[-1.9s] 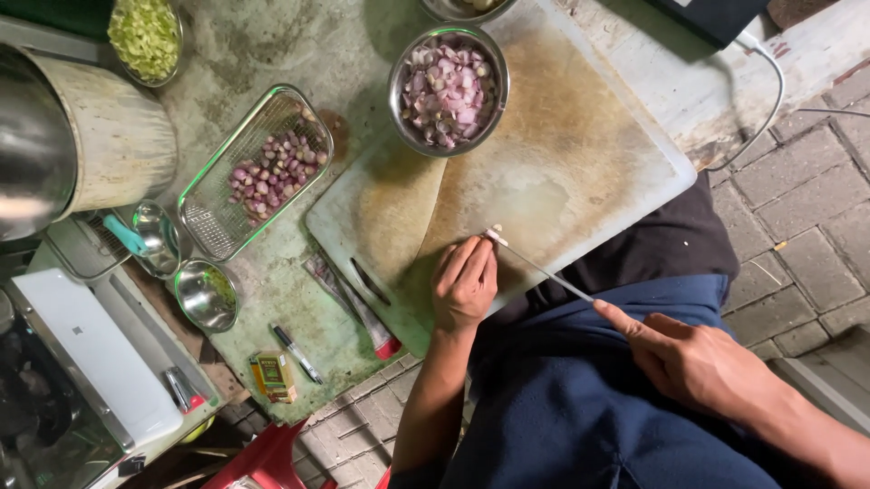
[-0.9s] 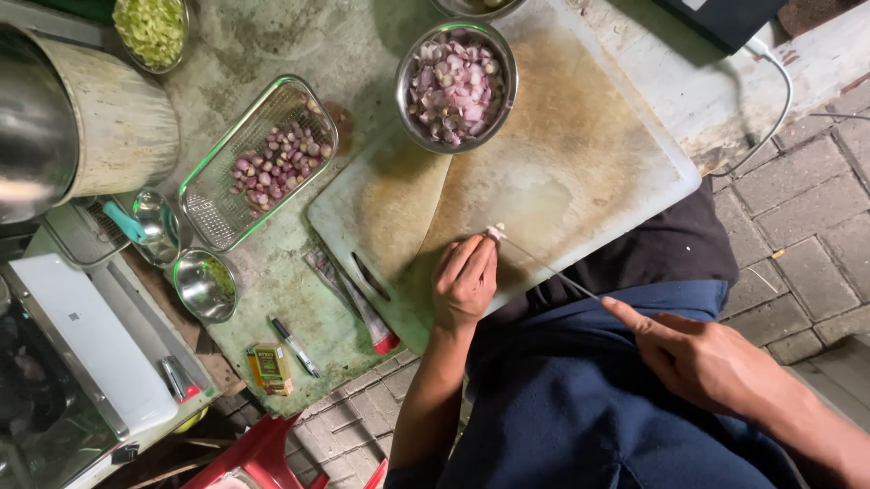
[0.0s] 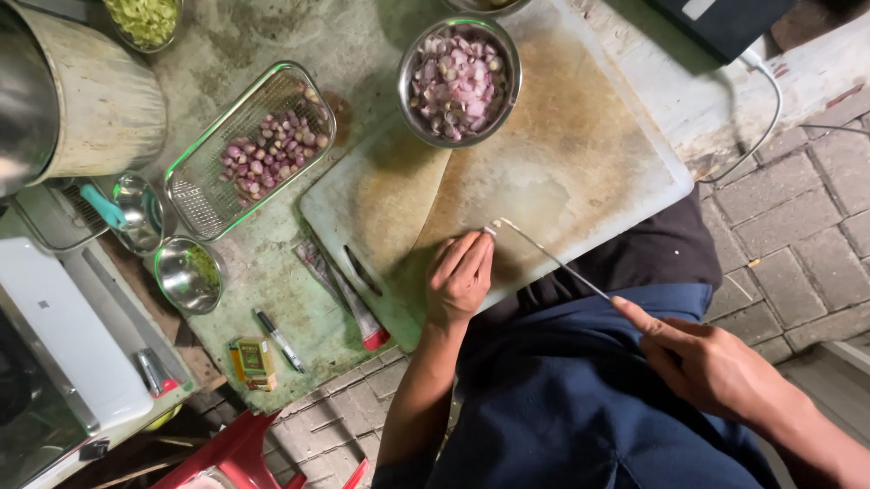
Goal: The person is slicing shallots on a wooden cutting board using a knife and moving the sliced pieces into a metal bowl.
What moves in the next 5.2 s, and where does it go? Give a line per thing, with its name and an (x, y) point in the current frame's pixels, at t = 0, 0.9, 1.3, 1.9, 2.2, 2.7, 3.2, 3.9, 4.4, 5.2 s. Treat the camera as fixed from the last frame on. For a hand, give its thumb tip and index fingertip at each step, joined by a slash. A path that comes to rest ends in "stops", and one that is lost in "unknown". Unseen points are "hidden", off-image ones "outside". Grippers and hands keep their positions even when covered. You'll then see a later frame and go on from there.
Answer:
chef's knife with black handle: (593, 288) (584, 289) (571, 289) (568, 279) (573, 284) (570, 284) (550, 271) (565, 282) (549, 271) (607, 261)
left hand: (489, 235)/(490, 233) (487, 235)/(487, 234) (484, 236)/(485, 235) (484, 237)/(486, 236) (482, 236)/(486, 236) (481, 237)/(484, 239) (480, 236)/(485, 238) (482, 236)/(486, 238) (481, 237)/(484, 241) (540, 271)/(520, 217)
right hand: (652, 347)/(620, 302) (646, 345)/(609, 296) (629, 342)/(594, 298) (629, 332)/(590, 286) (633, 338)/(597, 290) (630, 338)/(593, 291) (608, 321)/(567, 274) (621, 331)/(585, 283) (603, 314)/(567, 272) (659, 300)/(617, 285)

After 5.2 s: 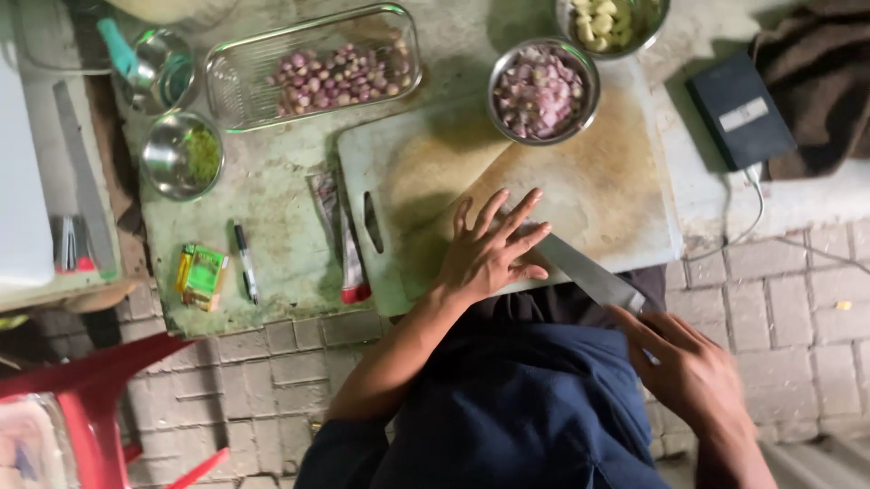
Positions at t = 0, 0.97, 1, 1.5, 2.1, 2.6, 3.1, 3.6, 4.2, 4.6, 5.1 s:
chef's knife with black handle: (606, 288) (555, 282) (555, 281) (551, 283) (585, 240) (660, 252) (654, 204) (632, 174) (634, 173) (598, 238) (557, 279)
small peeled shallot: (527, 228) (512, 210) (512, 210) (514, 218) (542, 134) (549, 85) hidden hidden hidden hidden hidden
small peeled shallot: hidden hidden hidden hidden hidden hidden hidden hidden (360, 60) (492, 210) (514, 219)
left hand: (550, 276)/(550, 225) (518, 232)/(523, 216) (518, 232)/(523, 216) (512, 228)/(517, 227) (550, 161)/(551, 143) (545, 86)/(555, 82) (545, 95)/(558, 73) (336, 71)/(355, 70) (357, 72)/(367, 80) (483, 216)/(496, 220) (510, 221)/(513, 220)
right hand: (637, 334)/(611, 309) (588, 320)/(561, 297) (587, 319)/(560, 297) (581, 317)/(554, 289) (607, 292)/(595, 254) (669, 310)/(671, 264) (662, 262)/(655, 226) (631, 235)/(618, 220) (637, 234)/(629, 189) (607, 282)/(613, 231) (586, 331)/(574, 287)

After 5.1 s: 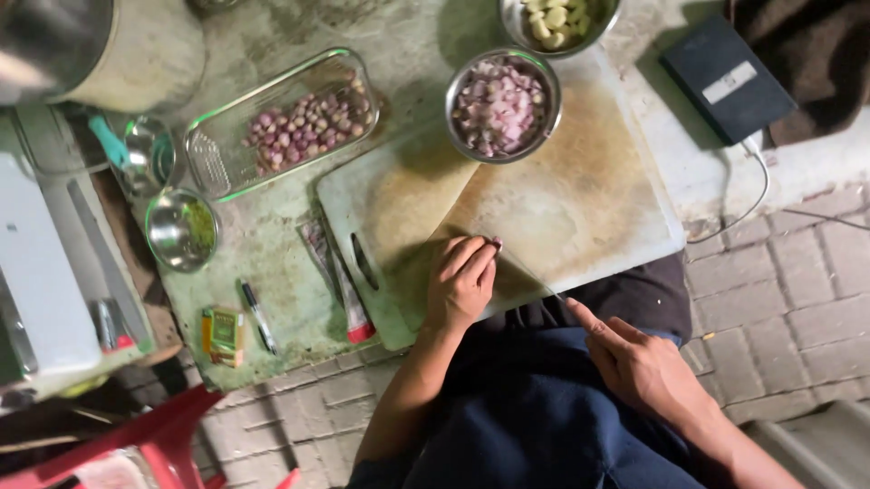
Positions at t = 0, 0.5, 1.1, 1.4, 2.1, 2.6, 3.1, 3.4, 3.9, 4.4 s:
chef's knife with black handle: (555, 295) (565, 298) (534, 266) (558, 297) (544, 284) (575, 309) (538, 276) (577, 316) (564, 302) (566, 309)
right hand: (592, 344)/(573, 301) (614, 363)/(588, 313) (583, 324)/(556, 272) (609, 365)/(581, 308) (592, 346)/(564, 292) (627, 376)/(599, 321) (581, 329)/(557, 280) (629, 388)/(603, 333) (616, 365)/(585, 315) (614, 371)/(588, 320)

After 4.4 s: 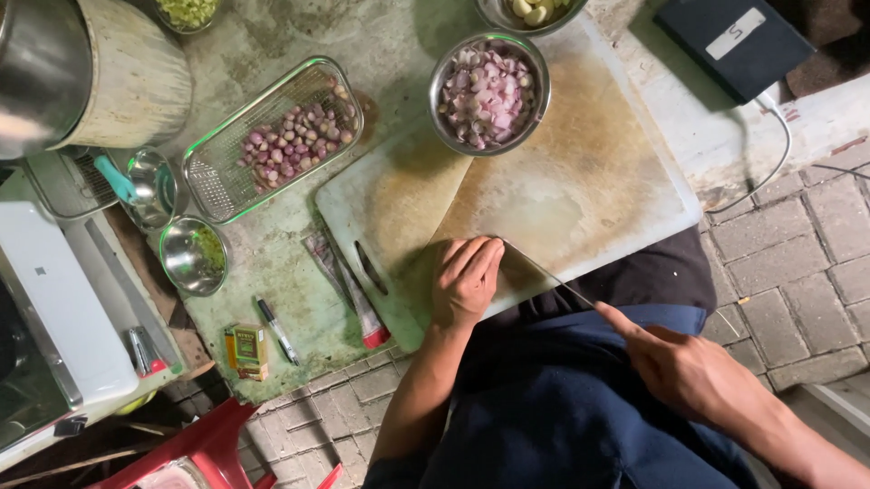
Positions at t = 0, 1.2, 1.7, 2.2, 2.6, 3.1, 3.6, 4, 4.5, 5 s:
chef's knife with black handle: (579, 296) (595, 313) (570, 293) (577, 303) (579, 304) (552, 287) (596, 297) (614, 290) (612, 291) (600, 290)
small peeled shallot: (499, 240) (499, 245) (496, 246) (497, 245) (496, 245) (495, 247) (503, 247) (510, 238) (515, 248) (506, 252)
right hand: (635, 357)/(602, 305) (646, 378)/(617, 323) (620, 353)/(590, 302) (629, 368)/(599, 314) (632, 369)/(603, 316) (595, 339)/(567, 290) (651, 358)/(620, 312) (657, 344)/(622, 309) (656, 340)/(620, 311) (635, 329)/(605, 305)

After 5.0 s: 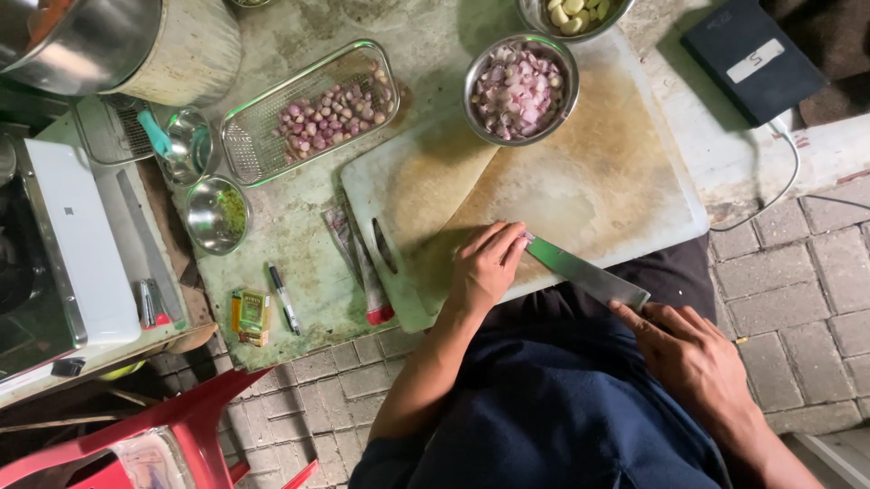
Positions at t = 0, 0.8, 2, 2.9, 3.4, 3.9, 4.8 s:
chef's knife with black handle: (609, 287) (706, 194) (592, 273) (615, 175) (685, 183) (669, 131) (661, 133)
small peeled shallot: (525, 236) (507, 84) hidden hidden hidden hidden hidden
steel bowl of garlic cloves: (574, 11) (574, 11) (574, 11) (574, 11) outside outside outside
left hand: (523, 231)/(524, 234) (502, 98)/(512, 79) (507, 186)/(510, 177) (538, 125)/(554, 106) outside/(511, 22) outside (551, 9)/(554, 9)
right hand: (639, 329)/(613, 301) (743, 263)/(714, 216) (628, 302)/(600, 265) (651, 232)/(622, 199) (685, 245)/(697, 193) (668, 192)/(675, 148) (663, 193)/(672, 146)

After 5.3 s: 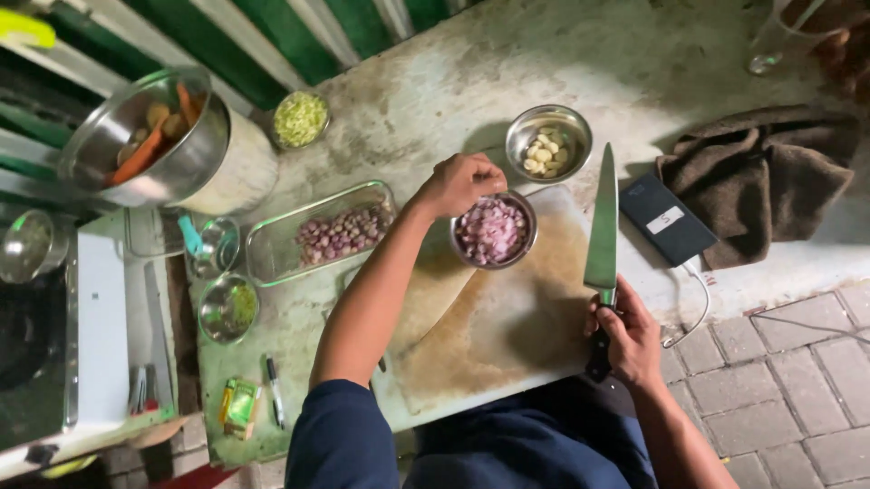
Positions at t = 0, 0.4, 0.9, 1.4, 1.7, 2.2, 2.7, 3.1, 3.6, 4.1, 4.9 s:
chef's knife with black handle: (601, 262) (607, 265) (601, 270) (598, 267) (596, 268) (586, 267) (587, 267) (593, 268) (588, 268) (592, 267) (540, 361)
small peeled shallot: hidden hidden hidden hidden hidden hidden hidden hidden (319, 220) (415, 280) (500, 332)
left hand: (507, 186)/(503, 187) (490, 207)/(491, 209) (495, 213)/(485, 215) (458, 221)/(457, 216) (375, 242)/(373, 242) (271, 252)/(274, 215) (338, 237)/(307, 224) (341, 233)/(341, 230) (325, 221)/(315, 215) (422, 285)/(419, 274) (505, 336)/(500, 333)
right hand: (602, 308)/(611, 272) (606, 309)/(618, 273) (602, 314)/(612, 276) (603, 312)/(610, 274) (602, 310)/(603, 273) (596, 310)/(591, 274) (595, 312)/(592, 272) (600, 312)/(597, 273) (597, 313)/(598, 271) (596, 307)/(600, 269) (572, 417)/(555, 375)

